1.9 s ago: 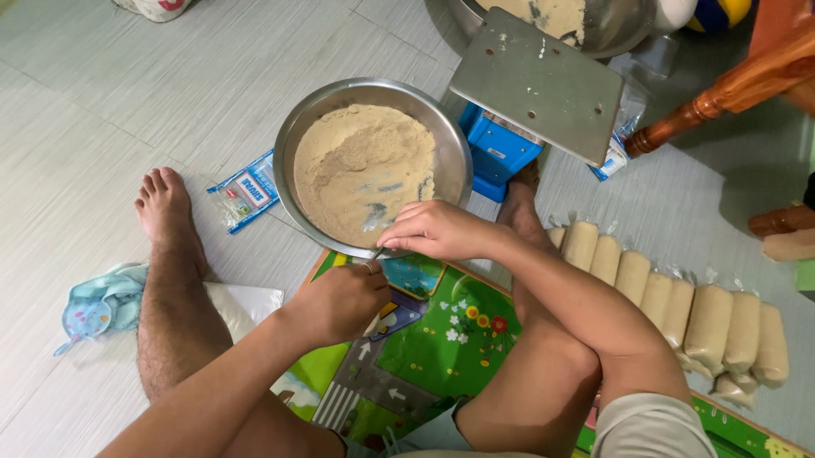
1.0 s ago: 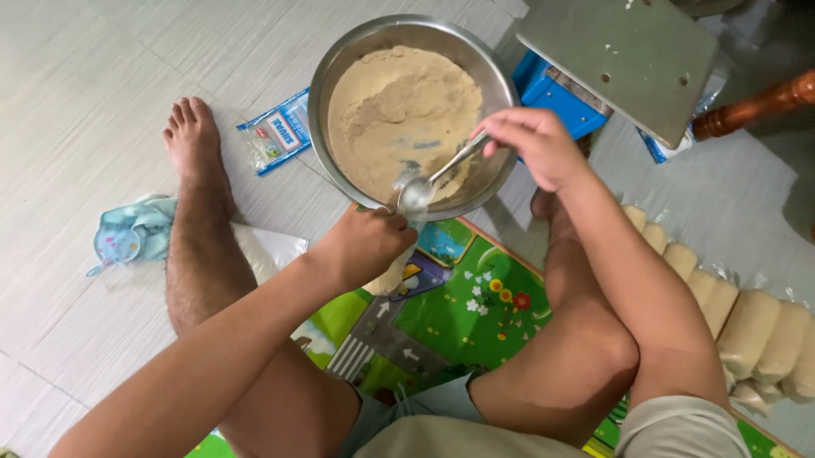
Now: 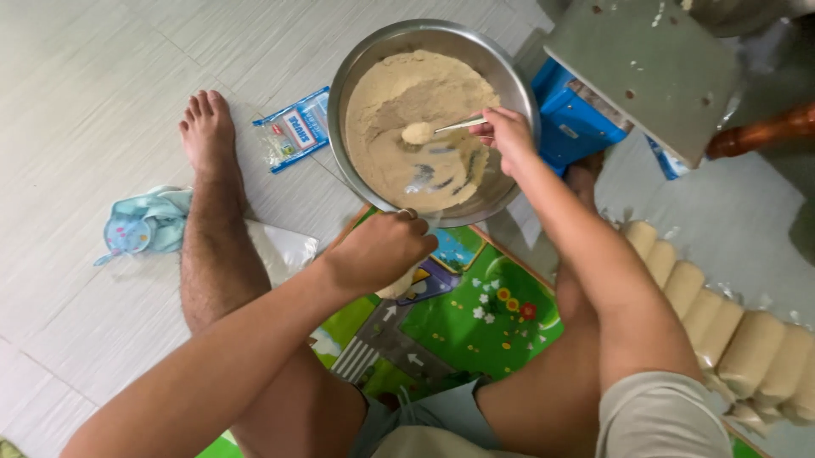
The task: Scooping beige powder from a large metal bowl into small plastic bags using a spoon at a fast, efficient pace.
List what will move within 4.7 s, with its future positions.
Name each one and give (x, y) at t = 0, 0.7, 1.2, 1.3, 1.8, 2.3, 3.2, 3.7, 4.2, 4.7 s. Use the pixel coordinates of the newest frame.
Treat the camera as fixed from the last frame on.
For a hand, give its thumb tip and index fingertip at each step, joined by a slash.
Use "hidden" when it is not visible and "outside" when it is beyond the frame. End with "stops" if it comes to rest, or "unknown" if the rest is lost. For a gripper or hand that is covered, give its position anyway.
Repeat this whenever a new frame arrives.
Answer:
metal spoon: (448, 127) (490, 144) (482, 165) (479, 169) (463, 188) (446, 213) (420, 134) (458, 132) (481, 147) (480, 150)
small clear plastic bag of beige powder: (401, 279) (403, 279) (406, 273) (405, 273) (400, 278) (403, 280) (417, 236) (397, 279) (403, 273) (404, 271)
left hand: (417, 236)/(410, 250) (417, 243)/(420, 243) (414, 241)/(421, 238) (414, 241)/(421, 238) (419, 240)/(422, 238) (419, 233)/(418, 248) (405, 253)/(415, 250) (402, 242)/(417, 243) (415, 238)/(423, 235) (415, 231)/(422, 228)
right hand: (488, 109)/(477, 113) (548, 112)/(530, 119) (538, 124)/(520, 131) (531, 127)/(512, 136) (495, 149)/(479, 156) (471, 197)/(462, 202) (441, 122)/(433, 122) (509, 115)/(493, 120) (535, 119)/(516, 126) (535, 121)/(517, 129)

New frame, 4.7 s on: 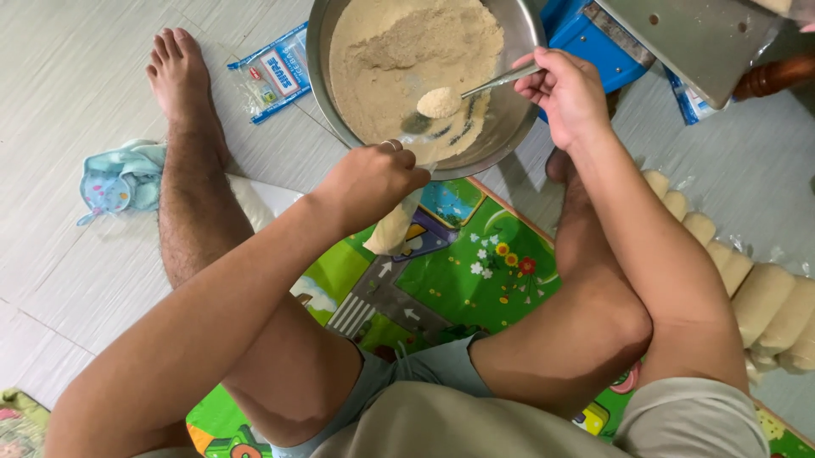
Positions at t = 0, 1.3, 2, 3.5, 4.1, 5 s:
metal spoon: (479, 89) (433, 160) (461, 57) (469, 110) (438, 144) (461, 96)
right hand: (543, 52)/(521, 62) (453, 151)/(437, 157) (493, 39)/(485, 36) (522, 52)/(504, 62) (460, 108)/(444, 118) (519, 47)/(503, 55)

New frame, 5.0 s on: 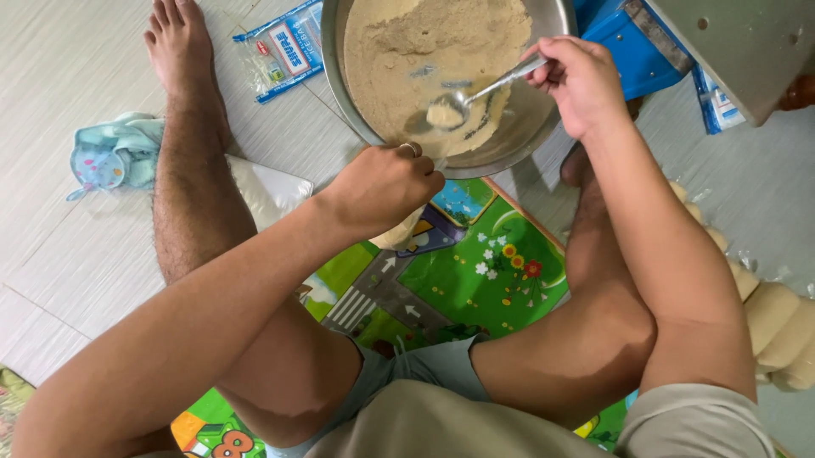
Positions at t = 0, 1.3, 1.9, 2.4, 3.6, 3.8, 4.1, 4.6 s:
metal spoon: (484, 92) (502, 60) (485, 102) (451, 143) (479, 62) (441, 86) (450, 78) (498, 66)
left hand: (415, 184)/(420, 182) (418, 187)/(425, 183) (422, 180)/(426, 176) (426, 167)/(424, 184) (424, 193)/(426, 186) (420, 191)/(423, 184) stops
right hand: (550, 43)/(532, 51) (570, 24)/(547, 34) (548, 43)/(528, 56) (463, 111)/(453, 121) (512, 56)/(505, 50) (468, 79)/(458, 78) (493, 54)/(482, 56) (569, 30)/(551, 40)

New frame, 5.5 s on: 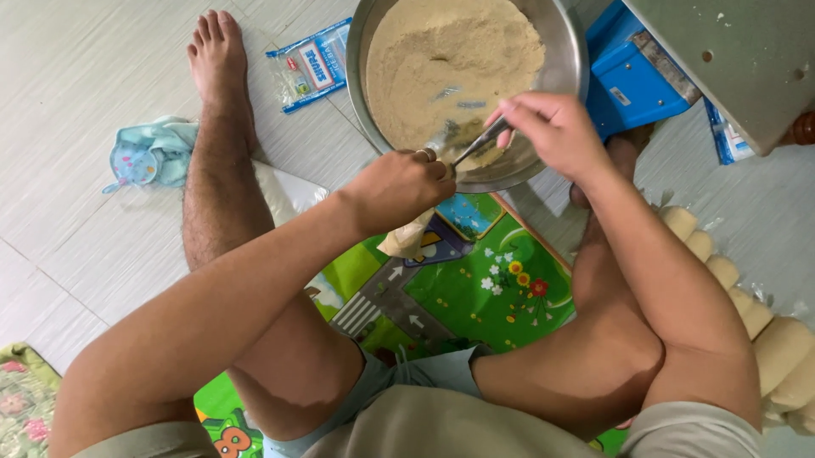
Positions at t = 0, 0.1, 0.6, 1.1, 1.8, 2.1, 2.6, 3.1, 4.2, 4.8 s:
metal spoon: (472, 148) (463, 161) (461, 152) (509, 77) (463, 91) (501, 81) (512, 106) (470, 153) (453, 89) (490, 85)
small clear plastic bag of beige powder: (409, 233) (409, 234) (406, 236) (402, 236) (411, 239) (449, 178) (421, 228) (417, 229) stops
left hand: (440, 175)/(434, 193) (440, 179)/(433, 194) (440, 183)/(434, 196) (428, 192)/(435, 189) (439, 203)/(437, 198) (443, 203)/(442, 200) (442, 190)/(446, 184) (442, 191)/(445, 185) (437, 193)/(438, 189) (436, 197)/(442, 190)
right hand: (503, 104)/(489, 119) (486, 135)/(476, 146) (486, 129)/(478, 139) (561, 58)/(546, 63) (507, 75)/(498, 75) (561, 49)/(550, 56) (578, 53)/(562, 67) (494, 137)/(482, 140) (483, 83)/(473, 80) (554, 52)/(535, 63)

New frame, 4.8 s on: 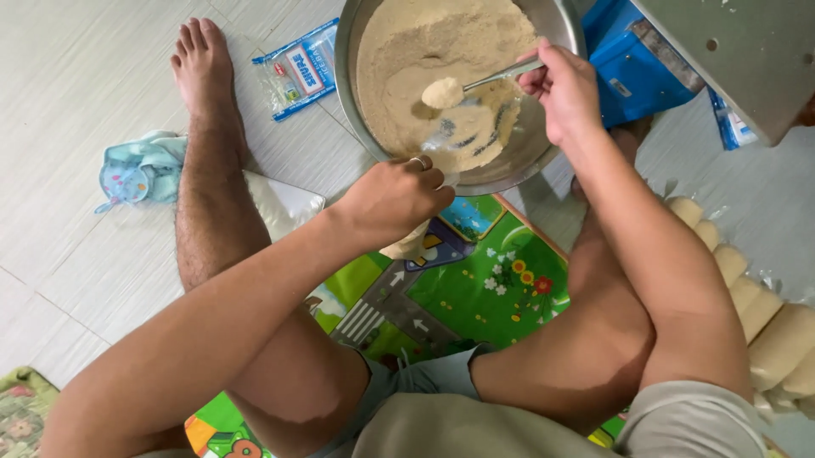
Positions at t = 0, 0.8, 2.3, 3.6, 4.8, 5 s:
metal spoon: (480, 83) (474, 149) (509, 96) (487, 87) (495, 109) (473, 123)
small clear plastic bag of beige powder: (407, 240) (416, 239) hidden (457, 168) (467, 186) (478, 183)
left hand: (429, 203)/(434, 195) (439, 194)/(442, 190) (460, 222)/(455, 224) (471, 196)/(452, 211) (469, 201)/(448, 220) (484, 199)/(463, 211)
right hand: (544, 46)/(525, 58) (500, 111)/(487, 122) (551, 77)/(544, 77) (505, 86)/(501, 93) (517, 105)/(517, 108) (489, 126)/(488, 126)

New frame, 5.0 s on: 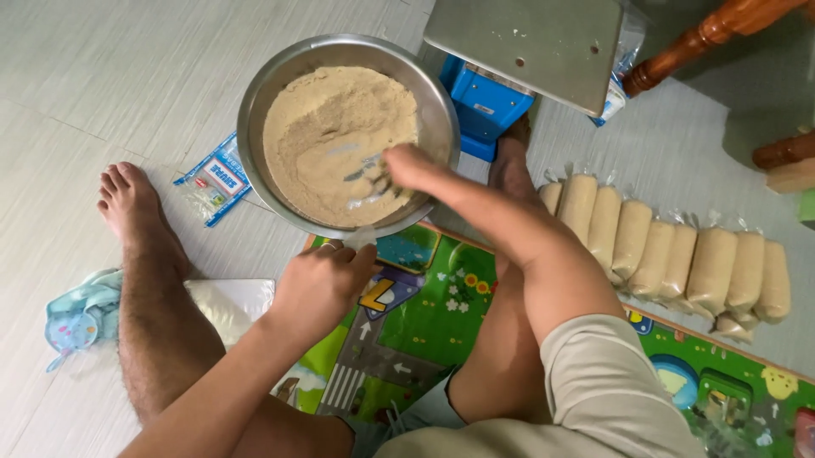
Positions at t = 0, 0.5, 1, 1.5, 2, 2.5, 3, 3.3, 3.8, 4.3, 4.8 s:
metal spoon: (378, 174) (367, 156) (382, 140) (379, 158) (370, 184) (360, 200) (346, 216) (347, 230) (340, 231) (347, 255) (347, 196)
small clear plastic bag of beige powder: (360, 240) (345, 235) (333, 278) (327, 280) (327, 281) (326, 283) (324, 283) (332, 277) (336, 289) (353, 282) (331, 287)
left hand: (368, 253)/(358, 268) (350, 251)/(344, 268) (334, 245)/(343, 235) (331, 241)/(340, 231) (331, 242)/(337, 237) (333, 240)/(341, 233) (330, 228)/(329, 244) (333, 243)/(333, 260) (339, 253)/(328, 264) (348, 282)/(327, 298) (343, 256)/(322, 270)
right hand: (393, 173)/(394, 173) (385, 155)/(384, 155) (400, 118)/(406, 121) (397, 136)/(402, 130) (379, 162)/(384, 151) (362, 180)/(367, 169) (349, 206)/(343, 207) (348, 226)/(354, 222) (343, 224)/(349, 220) (352, 246)/(351, 239) (349, 149)/(346, 162)

